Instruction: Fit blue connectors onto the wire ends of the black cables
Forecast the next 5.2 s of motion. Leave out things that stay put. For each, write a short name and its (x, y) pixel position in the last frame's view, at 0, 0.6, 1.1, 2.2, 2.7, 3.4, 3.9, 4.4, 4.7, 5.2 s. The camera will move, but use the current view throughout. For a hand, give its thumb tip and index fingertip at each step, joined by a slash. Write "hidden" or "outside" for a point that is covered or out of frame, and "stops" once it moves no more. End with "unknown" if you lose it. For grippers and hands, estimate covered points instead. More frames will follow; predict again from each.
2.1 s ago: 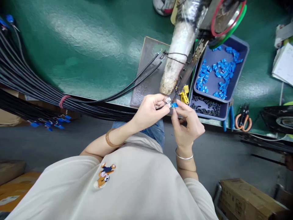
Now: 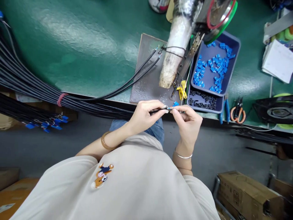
left hand: (168, 111)/(165, 113) (167, 110)/(165, 113) (168, 113)/(164, 116) (168, 109)/(164, 110) (167, 109)/(162, 112) (167, 111)/(162, 114) (167, 113)/(163, 116) (170, 111)/(166, 110) (169, 114)/(164, 111) (169, 113)/(161, 109)
right hand: (173, 109)/(172, 110) (171, 110)/(170, 113) (186, 109)/(181, 113) (173, 105)/(173, 106) (174, 104)/(172, 106) (171, 105)/(172, 109) (170, 105)/(172, 112) (174, 109)/(172, 114) (176, 106)/(173, 115) (174, 105)/(172, 114)

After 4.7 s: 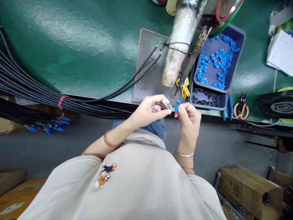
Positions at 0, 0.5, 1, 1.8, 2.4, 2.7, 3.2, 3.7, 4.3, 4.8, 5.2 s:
black cable: (126, 112) (126, 112) (126, 112) (126, 112) (127, 111) (127, 112) (129, 109) (131, 107) (131, 107) (130, 106) (129, 109)
blue connector: (176, 109) (174, 108) (172, 108) (175, 106) (173, 106) (174, 106) (175, 99) (176, 95) (177, 96) (176, 97) (175, 103)
left hand: (173, 113)/(167, 111) (173, 112)/(164, 109) (172, 110)/(165, 107) (172, 106)/(162, 104) (172, 108)/(163, 107) (171, 109)/(164, 107) (171, 102)/(165, 103) (171, 98)/(166, 101) (171, 100)/(167, 101) (171, 101)/(168, 101) (170, 105)/(166, 105)
right hand: (180, 105)/(176, 114) (178, 104)/(175, 113) (177, 112)/(172, 107) (191, 114)/(199, 105) (171, 109)/(171, 110) (180, 111)/(181, 110) (175, 108)/(175, 109) (176, 103)/(177, 104) (176, 103)/(176, 103) (176, 103)/(177, 105) (178, 103)/(178, 104)

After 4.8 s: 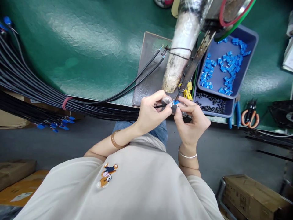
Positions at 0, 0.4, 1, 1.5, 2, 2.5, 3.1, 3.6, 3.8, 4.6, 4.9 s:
black cable: (130, 111) (128, 113) (128, 114) (130, 111) (130, 111) (129, 113) (127, 116) stops
blue connector: (176, 103) (175, 109) (174, 109) (176, 104) (178, 102) (178, 108) (176, 113) (175, 114) stops
left hand: (171, 106)/(168, 106) (171, 111)/(165, 110) (168, 110)/(164, 110) (171, 106)/(168, 107) (171, 105)/(169, 105) (170, 110)/(168, 110) (170, 114)/(167, 114) (169, 116)/(165, 115) stops
right hand: (177, 109)/(177, 111) (178, 110)/(179, 110) (190, 110)/(190, 112) (177, 112)/(178, 112) (178, 111)/(179, 112) (188, 110)/(187, 111) (187, 111)/(185, 112) (183, 111)/(183, 114) (178, 110)/(180, 113) (177, 113)/(176, 115) (174, 117)/(172, 116)

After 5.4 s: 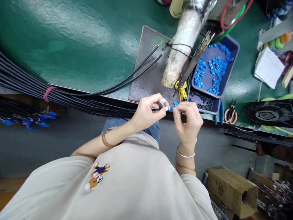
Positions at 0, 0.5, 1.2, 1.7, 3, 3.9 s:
black cable: (126, 111) (127, 108) (128, 105) (129, 106) (128, 107) (124, 114)
blue connector: (171, 109) (173, 103) (174, 100) (174, 99) (174, 100) (151, 115)
left hand: (166, 109)/(164, 109) (168, 102)/(166, 103) (168, 101)/(167, 102) (167, 101)/(167, 102) (167, 102)/(167, 103) (135, 70)/(133, 72)
right hand: (175, 110)/(174, 111) (173, 109)/(173, 109) (174, 106)/(175, 106) stops

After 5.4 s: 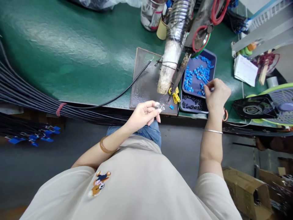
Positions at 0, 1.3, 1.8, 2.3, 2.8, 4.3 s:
black cable: (121, 118) (132, 116) (131, 118) (127, 118) (128, 118) (131, 114)
blue connector: hidden (170, 110) (168, 112) (173, 107) (171, 108) (170, 103)
left hand: (165, 111)/(161, 111) (168, 112)/(166, 114) (166, 114)/(165, 116) (167, 112)/(164, 112) (168, 113)/(165, 113) (169, 104)/(166, 107)
right hand: (205, 86)/(208, 88) (171, 112)/(169, 111) (169, 114)/(168, 114) (178, 113)/(177, 111) (173, 114)/(174, 113) (171, 110)/(172, 112)

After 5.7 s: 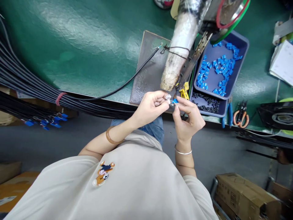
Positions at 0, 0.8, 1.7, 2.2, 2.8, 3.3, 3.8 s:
blue connector: (175, 101) (173, 103) (174, 101) (174, 102) (175, 108) (174, 107) (175, 102)
left hand: (169, 103)/(168, 106) (170, 105)/(166, 109) (171, 105)/(170, 103) (170, 105)/(168, 105) (172, 112)/(165, 112) (170, 109)/(165, 110) (170, 104)/(169, 106)
right hand: (176, 108)/(175, 108) (175, 108)/(175, 108) (174, 107)/(175, 109) (174, 108)/(174, 110) (178, 111)/(178, 113) (177, 111)/(179, 112) (175, 108)/(174, 107)

